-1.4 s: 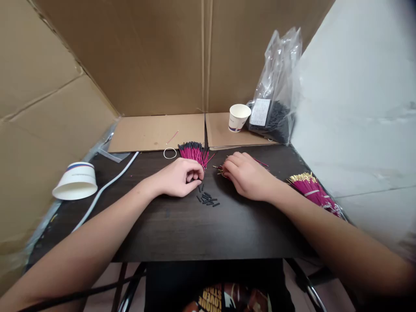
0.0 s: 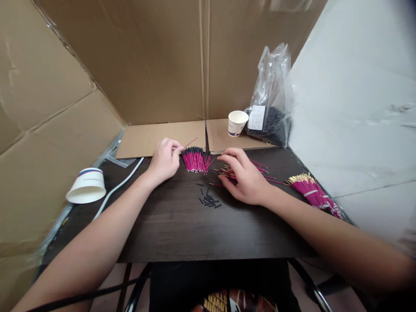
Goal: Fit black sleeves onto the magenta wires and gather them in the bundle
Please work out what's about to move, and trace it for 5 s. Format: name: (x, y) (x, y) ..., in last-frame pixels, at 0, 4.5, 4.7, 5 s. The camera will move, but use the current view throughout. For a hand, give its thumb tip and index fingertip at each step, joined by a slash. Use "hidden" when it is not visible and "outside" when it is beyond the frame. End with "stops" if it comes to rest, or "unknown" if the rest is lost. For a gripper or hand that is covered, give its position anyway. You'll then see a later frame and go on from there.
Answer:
left hand: (181, 149)/(181, 153) (189, 158)/(190, 158) stops

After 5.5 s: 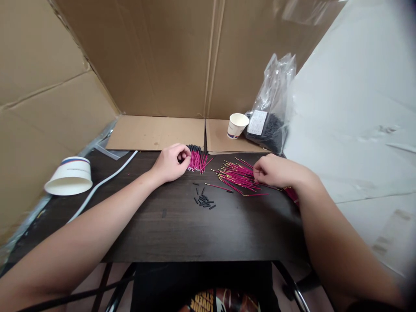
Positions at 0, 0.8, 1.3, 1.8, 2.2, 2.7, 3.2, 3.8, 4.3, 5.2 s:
short black sleeve: hidden hidden hidden hidden (198, 188) (203, 178) (208, 169) (210, 170) (211, 171) (212, 174)
left hand: (188, 158)/(188, 159) (214, 176)/(215, 170) (212, 173)/(211, 174) (200, 179)/(200, 179) (195, 185)/(195, 186) (206, 176)/(202, 177) (209, 172)/(209, 168) (209, 172)/(210, 170) (212, 174)/(211, 172) (212, 176)/(212, 174)
right hand: (265, 178)/(265, 183) (231, 182)/(231, 182) (226, 183)/(227, 183) (221, 173)/(222, 175) (219, 178)/(219, 179) (220, 175)/(221, 177) (222, 172)/(222, 175) (221, 173)/(220, 175) (220, 174)/(220, 177) (218, 176)/(218, 178)

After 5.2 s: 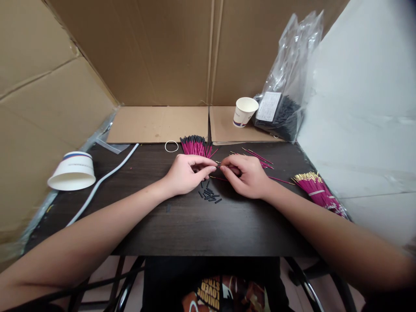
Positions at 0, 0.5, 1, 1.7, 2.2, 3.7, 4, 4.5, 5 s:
magenta wire: (219, 167) (222, 163) (220, 159) (192, 137) hidden hidden hidden hidden hidden
left hand: (217, 169)/(217, 166) (215, 172)/(214, 158) (219, 175)/(217, 173) (195, 150)/(188, 161) (193, 154)/(185, 163) (205, 182)/(212, 183) (210, 185)/(212, 186) (212, 187)/(212, 187) (204, 186)/(209, 185)
right hand: (224, 169)/(223, 171) (225, 162)/(224, 164) (222, 160)/(219, 164) (225, 170)/(225, 170) (233, 168)/(240, 168) (230, 163)/(228, 164) (226, 166)/(218, 163) (225, 165)/(225, 164) (226, 163)/(224, 163)

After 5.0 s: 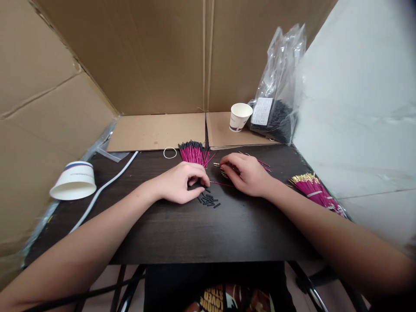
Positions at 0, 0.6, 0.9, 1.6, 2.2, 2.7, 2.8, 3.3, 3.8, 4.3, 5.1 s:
left hand: (202, 191)/(208, 190) (208, 186)/(206, 190) (208, 169)/(206, 172) (211, 169)/(211, 168) (212, 173)/(213, 171) (214, 175)/(215, 173) (214, 175)/(215, 173) (214, 174)/(215, 172) (216, 176)/(215, 172) (214, 171)/(213, 175) (211, 165)/(212, 172)
right hand: (224, 168)/(222, 167) (221, 173)/(219, 173) (223, 170)/(221, 170) (224, 171)/(222, 171) (224, 172)/(222, 172) (221, 176)/(219, 176) (221, 176)/(219, 176) (221, 176)/(217, 175) (221, 176)/(218, 175) (221, 174)/(221, 174) (223, 163)/(221, 164)

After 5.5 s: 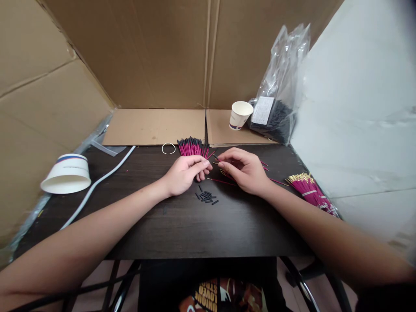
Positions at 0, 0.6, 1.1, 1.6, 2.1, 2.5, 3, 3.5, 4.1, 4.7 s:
magenta wire: (217, 161) (217, 165) (217, 163) (217, 164) (219, 163) (220, 166) (219, 168) (219, 168) (219, 168) (217, 172)
left hand: (211, 163)/(211, 171) (210, 166)/(207, 170) (203, 184)/(207, 181) (204, 188)/(203, 192) (211, 174)/(210, 174) (212, 172)/(213, 170) (213, 173)/(212, 172) stops
right hand: (219, 165)/(217, 163) (222, 167)/(219, 167) (223, 165)/(221, 166) (223, 168)/(220, 168) (224, 165)/(223, 165) (226, 168)/(225, 169) (226, 170)/(224, 171) (225, 171)/(225, 172) (226, 170)/(225, 172) (223, 173)/(221, 175)

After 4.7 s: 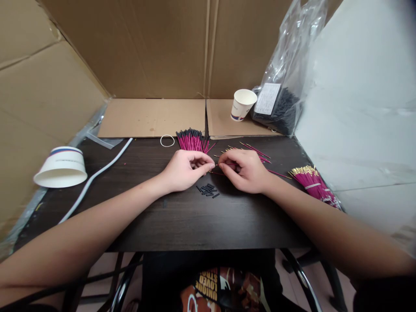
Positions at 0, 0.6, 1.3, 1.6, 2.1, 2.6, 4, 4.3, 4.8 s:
magenta wire: (218, 165) (217, 166) (218, 154) (219, 156) (205, 154) hidden hidden hidden hidden
short black sleeve: (216, 165) (215, 166) (217, 148) (223, 147) hidden hidden hidden hidden hidden
left hand: (216, 167)/(214, 166) (216, 168)/(214, 166) (217, 172)/(214, 166) (218, 172)/(216, 170) (207, 156)/(200, 164) (190, 147)/(183, 155) (205, 178)/(206, 177) (209, 184)/(211, 184) (208, 185)/(210, 186)
right hand: (223, 166)/(222, 168) (222, 167)/(220, 168) (217, 159)/(218, 158) (216, 160)/(217, 160) (220, 158)/(220, 157) (227, 158)/(230, 160) (234, 152)/(237, 153) (231, 150)/(232, 150) (229, 154)/(230, 154)

